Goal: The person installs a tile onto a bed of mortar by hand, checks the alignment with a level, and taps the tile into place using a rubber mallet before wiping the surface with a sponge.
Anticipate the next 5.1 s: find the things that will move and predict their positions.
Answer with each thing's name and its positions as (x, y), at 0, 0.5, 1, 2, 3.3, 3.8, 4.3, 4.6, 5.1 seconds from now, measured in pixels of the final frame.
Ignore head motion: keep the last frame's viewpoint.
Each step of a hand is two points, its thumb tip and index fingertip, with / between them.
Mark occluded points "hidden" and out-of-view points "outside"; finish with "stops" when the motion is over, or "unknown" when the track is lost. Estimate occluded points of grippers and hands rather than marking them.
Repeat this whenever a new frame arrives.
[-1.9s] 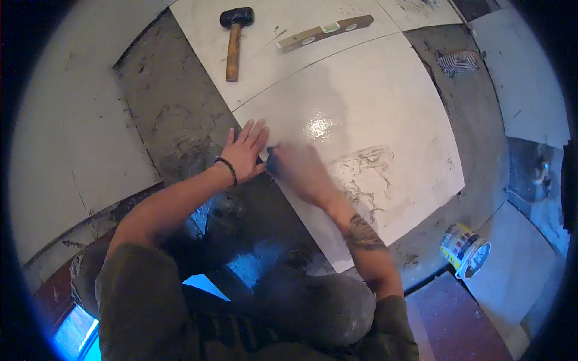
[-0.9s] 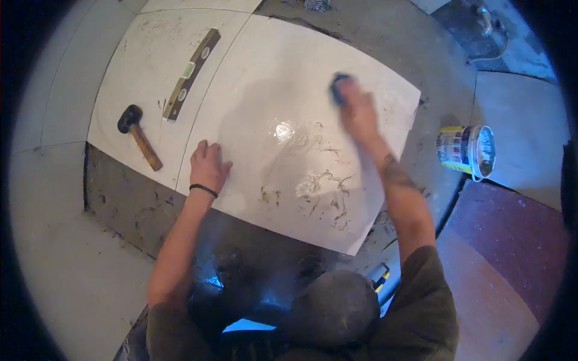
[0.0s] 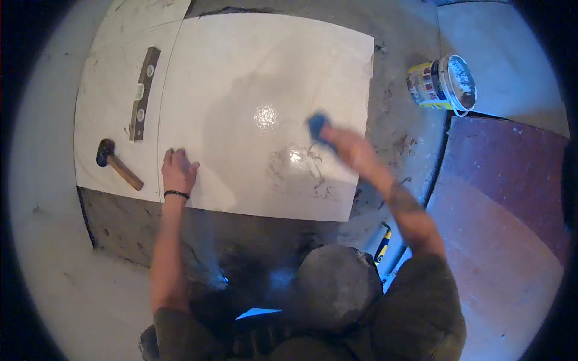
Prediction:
blue sponge: (318, 127) (342, 76) (307, 92) (362, 80) hidden hidden (471, 67) (298, 51) (178, 210)
left hand: (193, 166)/(182, 149) (193, 166)/(181, 148) (197, 165)/(183, 149) (192, 168)/(180, 150) (141, 238)/(131, 220) (155, 257)/(146, 247) (154, 246)/(148, 235) (199, 220)/(193, 206) (146, 208)/(137, 203)
right hand: (341, 148)/(326, 133) (360, 76)/(358, 65) (318, 108)/(320, 97) (368, 86)/(371, 86) (452, 77)/(456, 78) (447, 82)/(449, 86) (460, 57)/(464, 60) (299, 59)/(288, 37) (184, 201)/(174, 190)

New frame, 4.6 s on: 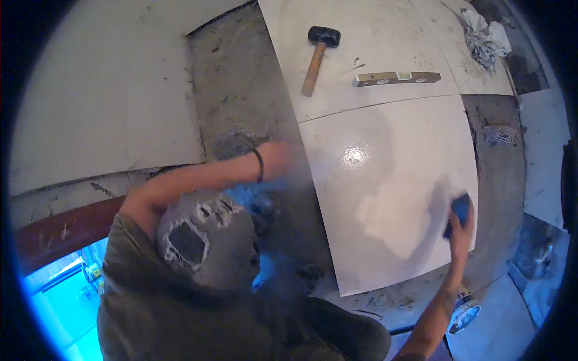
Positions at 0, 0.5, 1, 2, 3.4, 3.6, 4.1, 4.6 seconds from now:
blue sponge: (460, 212) (292, 141) (422, 112) (416, 182) (438, 181) (444, 195) (438, 142) (448, 127)
left hand: (289, 168)/(300, 155) (290, 108)/(291, 94) (327, 187)/(342, 168) (341, 218)/(362, 195) (327, 211)/(348, 179) (327, 211)/(348, 180) (340, 216)/(359, 181) (338, 216)/(356, 180)
right hand: (455, 216)/(467, 200) (305, 147)/(311, 130) (430, 105)/(437, 111) (423, 181)/(425, 177) (451, 186)/(445, 181) (461, 203)/(453, 196) (444, 142)/(451, 148) (455, 128)/(464, 130)

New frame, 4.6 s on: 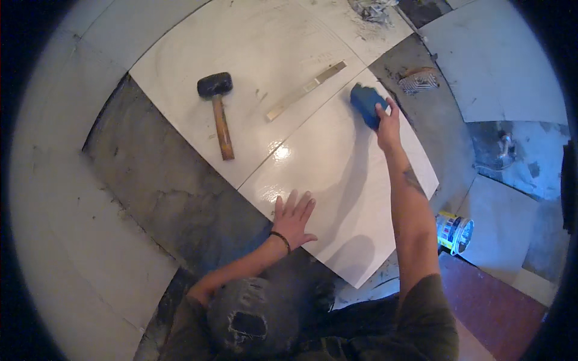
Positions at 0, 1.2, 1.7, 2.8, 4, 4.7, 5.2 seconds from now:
blue sponge: (368, 105) (471, 227) hidden hidden (409, 163) (406, 122) (350, 77)
left hand: (316, 238)/(312, 201) (289, 226)/(279, 189) (219, 214)/(201, 187) (221, 206)/(231, 182) (307, 251)/(317, 212) (309, 239)/(313, 197) (312, 239)/(317, 197)
right hand: (377, 104)/(385, 99) (474, 231)/(478, 230) (458, 237)/(457, 236) (462, 222)/(458, 217) (400, 166)/(412, 162) (397, 123)/(410, 128) (348, 84)/(356, 81)

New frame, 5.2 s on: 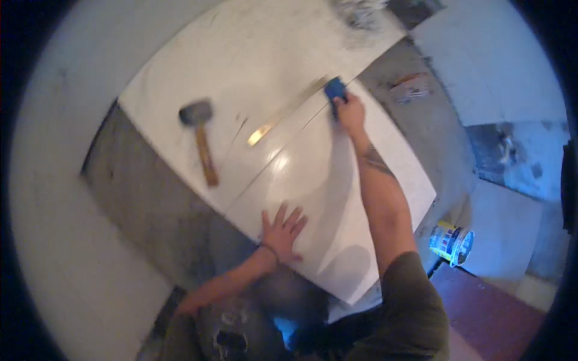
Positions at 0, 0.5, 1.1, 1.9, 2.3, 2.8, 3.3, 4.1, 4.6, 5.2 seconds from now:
blue sponge: (336, 91) (221, 213) (225, 216) (257, 190) (332, 158) (255, 235) (251, 249) (367, 205) (333, 293) (333, 209)
left hand: (302, 259)/(305, 218) (304, 247)/(308, 211) (303, 244)/(308, 213) (294, 249)/(297, 231) (219, 213)/(211, 205) (206, 203)/(198, 193) (239, 228)/(240, 218) (235, 223)/(237, 215) (230, 224)/(234, 215) (229, 231)/(234, 219)
right hand: (335, 99)/(343, 94) (238, 213)/(238, 198) (238, 208)/(233, 193) (270, 191)/(269, 167) (326, 170)/(346, 150) (274, 235)/(272, 214) (276, 254)/(269, 236) (373, 219)/(367, 196) (353, 290)/(350, 279) (353, 212)/(348, 205)

